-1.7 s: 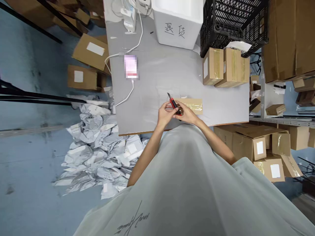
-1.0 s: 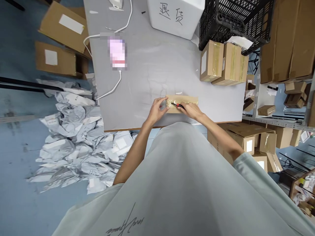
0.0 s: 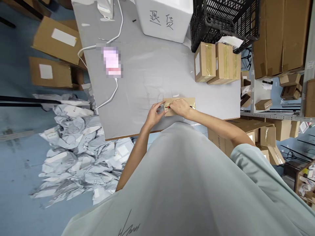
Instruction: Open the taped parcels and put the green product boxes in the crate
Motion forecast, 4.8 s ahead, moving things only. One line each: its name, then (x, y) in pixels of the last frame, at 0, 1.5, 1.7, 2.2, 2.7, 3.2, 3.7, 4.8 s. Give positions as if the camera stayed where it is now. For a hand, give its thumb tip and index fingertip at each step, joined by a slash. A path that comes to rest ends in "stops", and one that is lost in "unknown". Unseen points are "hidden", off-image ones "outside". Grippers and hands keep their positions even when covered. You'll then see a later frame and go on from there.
red and black utility knife: (170, 106) (204, 111) (204, 109) (208, 105) (193, 105) (188, 107) (186, 106) (187, 113)
small taped cardboard parcel: (180, 106) (186, 105) (186, 105) (204, 97) (194, 100) stops
left hand: (167, 110)/(164, 102) (190, 107)/(193, 98) (189, 107)/(192, 101) (189, 103)/(190, 93) (180, 101)/(180, 95) (180, 98)/(179, 95) stops
right hand: (170, 109)/(171, 110) (204, 110)/(202, 111) (204, 109)/(202, 111) (207, 106)/(203, 108) (196, 109)/(192, 102) (189, 110)/(188, 103) (188, 109)/(186, 106) (190, 119)/(186, 117)

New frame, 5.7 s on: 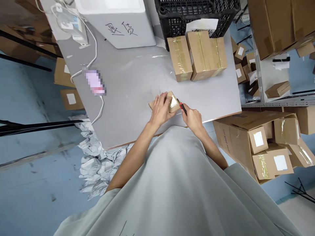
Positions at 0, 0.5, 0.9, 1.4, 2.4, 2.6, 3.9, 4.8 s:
red and black utility knife: (183, 108) (180, 104) (179, 105) (182, 109) (194, 104) (188, 104) (157, 113) (195, 108)
small taped cardboard parcel: (165, 104) (165, 104) (165, 104) (166, 104) (172, 105) (167, 110) (165, 113) (169, 112)
left hand: (179, 113)/(174, 98) (177, 113)/(175, 100) (175, 112)/(175, 100) (176, 113)/(175, 100) (164, 119)/(153, 93) (160, 122)/(149, 102) (155, 125)/(150, 110) (159, 121)/(155, 106)
right hand: (183, 110)/(182, 105) (181, 107)/(180, 103) (182, 110)/(180, 105) (186, 116)/(183, 113) (192, 102)/(191, 103) (186, 104)/(185, 105) (162, 115)/(163, 117) (195, 109)/(191, 108)

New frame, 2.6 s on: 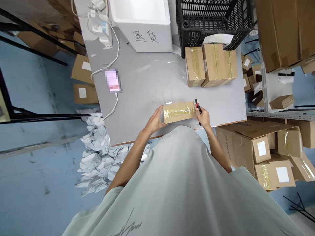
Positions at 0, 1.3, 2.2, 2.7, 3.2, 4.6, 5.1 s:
red and black utility knife: (198, 109) (169, 115) (205, 112) (207, 114) (207, 114) (176, 115) (179, 120)
small taped cardboard parcel: (179, 112) (176, 115) (179, 114) (179, 114) (186, 110) stops
left hand: (171, 123)/(162, 104) (166, 126)/(162, 111) (170, 122)/(167, 108) (188, 117)/(189, 107) (190, 119)/(189, 97) (172, 106)/(172, 104) (173, 107)/(173, 106)
right hand: (197, 108)/(195, 109) (174, 117)/(175, 119) (204, 113)/(201, 112) (206, 115)/(202, 114) (206, 115)/(202, 114) (177, 120)/(178, 117) unknown

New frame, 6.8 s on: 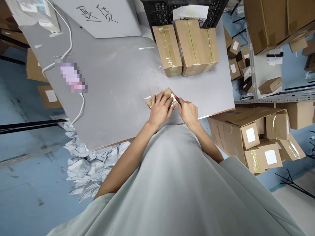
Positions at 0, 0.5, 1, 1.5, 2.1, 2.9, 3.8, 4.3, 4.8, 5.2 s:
red and black utility knife: (178, 100) (178, 101) (181, 107) (185, 103) (190, 103) (182, 106) stops
small taped cardboard parcel: (161, 100) (163, 103) (162, 105) (159, 101) (158, 102) (136, 112) (136, 118) (136, 114) stops
left hand: (174, 106)/(175, 98) (175, 110)/(176, 99) (175, 111)/(177, 102) (173, 108)/(173, 99) (173, 111)/(166, 87) (130, 124)/(118, 107) (126, 129)/(122, 124) (131, 129)/(126, 117) (130, 127)/(125, 115) (136, 118)/(129, 105)
right hand: (180, 104)/(180, 101) (180, 106)/(180, 105) (184, 111)/(183, 109) (188, 108)/(188, 106) (190, 102)/(188, 103) (159, 105)/(159, 111) (157, 113)/(149, 101) (148, 97)/(148, 97) (152, 95)/(153, 92) (151, 113)/(150, 100)

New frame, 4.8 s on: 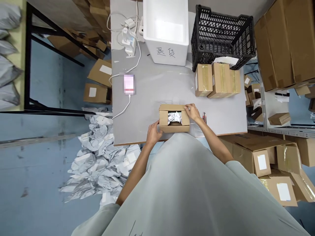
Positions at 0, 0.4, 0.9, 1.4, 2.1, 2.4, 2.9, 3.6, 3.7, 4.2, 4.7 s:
crumpled white packing paper: (174, 117) (174, 117) (174, 117) (176, 119) (173, 119) (173, 119) (135, 114) (142, 119) (144, 118) (146, 119) (146, 119)
left hand: (161, 130)/(160, 119) (170, 123)/(168, 112) (155, 123)/(154, 110) (169, 124)/(170, 111) (173, 124)/(173, 113) (170, 121)/(172, 115) (137, 119)/(134, 109) (143, 123)/(140, 116) (144, 120)/(142, 113) (168, 122)/(170, 112) (169, 124)/(171, 114)
right hand: (186, 107)/(185, 106) (181, 122)/(183, 111) (196, 121)/(195, 111) (184, 122)/(184, 113) (177, 121)/(175, 114) (177, 121)/(174, 114) (148, 117)/(140, 109) (148, 120)/(145, 117) (165, 117)/(164, 114) (183, 121)/(184, 113) (189, 122)/(184, 113)

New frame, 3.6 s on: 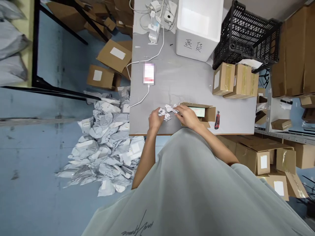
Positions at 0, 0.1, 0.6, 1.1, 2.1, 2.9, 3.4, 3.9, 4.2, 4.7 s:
crumpled white packing paper: (168, 111) (169, 110) (172, 112) (172, 112) (172, 112) (167, 110) (160, 117) (194, 115) (196, 114) (148, 111)
green product box: (197, 112) (197, 112) (193, 111) (195, 114) (186, 96) stops
left hand: (164, 115)/(160, 107) (168, 112)/(166, 105) (187, 117)/(188, 107) (189, 118)/(192, 109) (177, 101)/(175, 91) (168, 118)/(165, 108) (162, 122)/(160, 112) (192, 121)/(196, 110) (192, 120)/(193, 108) (180, 118)/(179, 118)
right hand: (176, 113)/(172, 109) (191, 112)/(189, 109) (202, 117)/(202, 110) (210, 119)/(205, 110) (199, 96)/(197, 90) (165, 113)/(167, 108) (162, 119)/(160, 113) (197, 120)/(195, 110) (202, 122)/(201, 113) (210, 118)/(208, 116)

